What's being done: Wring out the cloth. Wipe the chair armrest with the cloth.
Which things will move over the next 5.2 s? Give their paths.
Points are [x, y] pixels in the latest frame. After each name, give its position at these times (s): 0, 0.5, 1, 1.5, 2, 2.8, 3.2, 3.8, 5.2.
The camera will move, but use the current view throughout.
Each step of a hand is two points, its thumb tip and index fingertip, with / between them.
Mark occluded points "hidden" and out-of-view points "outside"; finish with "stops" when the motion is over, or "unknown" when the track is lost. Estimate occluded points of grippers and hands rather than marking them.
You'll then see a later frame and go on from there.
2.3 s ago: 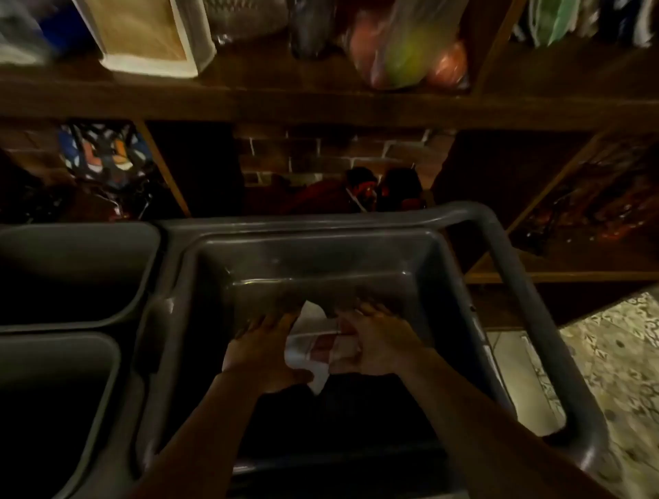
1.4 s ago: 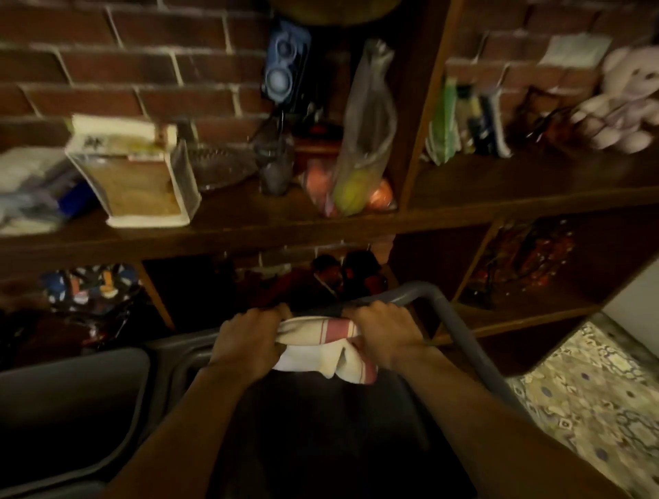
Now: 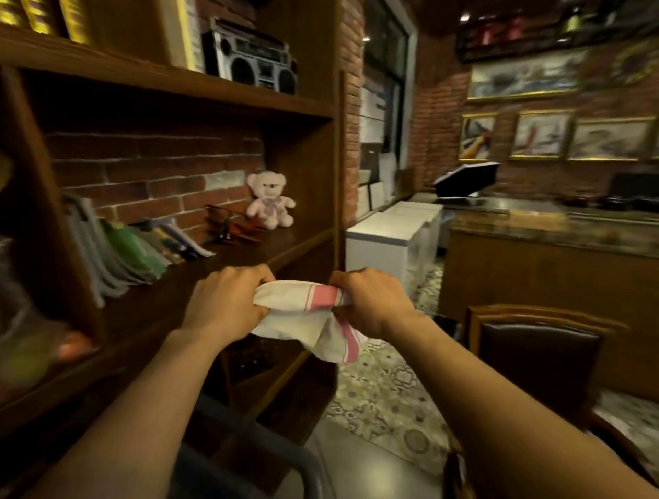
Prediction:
white cloth with red stripes: [308, 316] [511, 330] [512, 411] [491, 467] [472, 494] outside outside outside [454, 430]
left hand: [267, 304]/[273, 288] [480, 311]/[487, 300] [487, 380]/[494, 374] [476, 434]/[478, 425] [474, 473]/[485, 466] [476, 476]/[484, 466] [480, 479]/[483, 466] [479, 481]/[482, 465] [497, 494]/[469, 466]
right hand: [332, 305]/[331, 291] [528, 331]/[524, 306] [517, 411]/[509, 379] [510, 474]/[500, 449] outside/[468, 475] outside/[467, 496] outside outside [474, 443]/[449, 426]

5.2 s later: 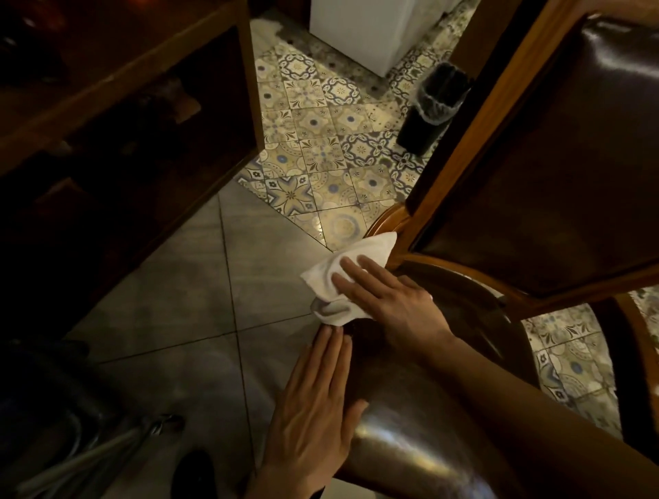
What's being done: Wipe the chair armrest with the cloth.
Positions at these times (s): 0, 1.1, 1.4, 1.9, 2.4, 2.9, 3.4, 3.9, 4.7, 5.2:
white cloth with red stripes: [345, 278] [360, 268] [349, 291] [380, 385] [589, 498] outside outside outside outside outside
left hand: [366, 401]/[343, 340] [361, 394]/[342, 338] [360, 408]/[346, 343] [354, 377]/[389, 314] [537, 384]/[600, 388] outside outside outside outside outside
right hand: [372, 306]/[337, 270] [369, 299]/[347, 249] [365, 328]/[342, 272] [389, 366]/[393, 320] outside outside outside outside outside outside

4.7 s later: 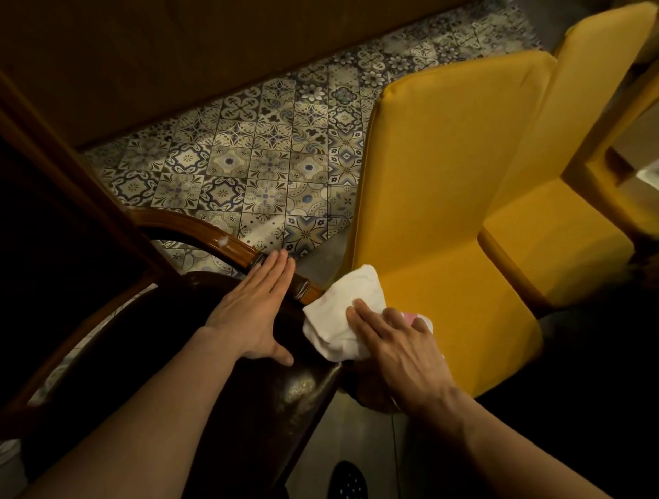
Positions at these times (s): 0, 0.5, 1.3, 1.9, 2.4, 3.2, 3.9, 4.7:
white cloth with red stripes: [348, 317] [375, 328] [234, 232] [217, 260] [207, 251] [185, 242] [223, 263] [282, 233]
left hand: [300, 361]/[289, 251] [300, 362]/[288, 251] [307, 290]/[278, 253] [304, 290]/[276, 262] [305, 293]/[274, 262] [304, 293]/[275, 260] [308, 289]/[275, 257] [226, 246]/[219, 203]
right hand: [364, 363]/[350, 303] [409, 346]/[389, 306] [264, 241]/[243, 202] [260, 252]/[205, 250] [255, 239]/[197, 241] [219, 233]/[175, 231] [256, 253]/[209, 253] [286, 227]/[249, 197]

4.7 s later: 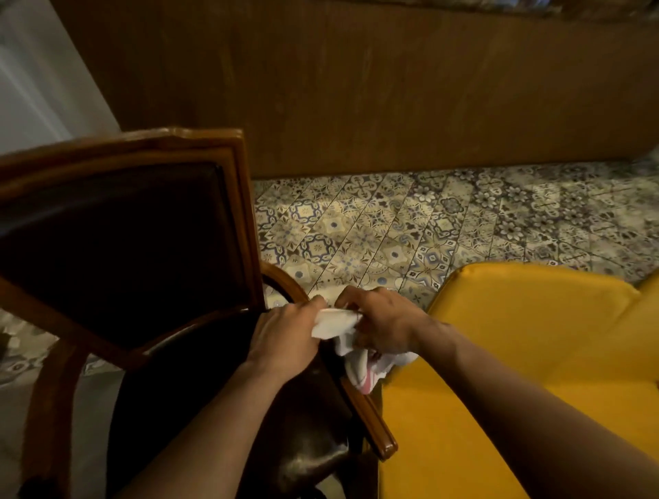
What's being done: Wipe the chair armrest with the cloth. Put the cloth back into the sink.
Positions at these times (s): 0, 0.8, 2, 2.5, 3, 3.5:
white cloth with red stripes: [352, 342] [404, 107] hidden hidden hidden hidden
left hand: [316, 332]/[324, 306] [326, 61]/[335, 25] unknown
right hand: [356, 339]/[343, 309] [442, 90]/[464, 66] unknown

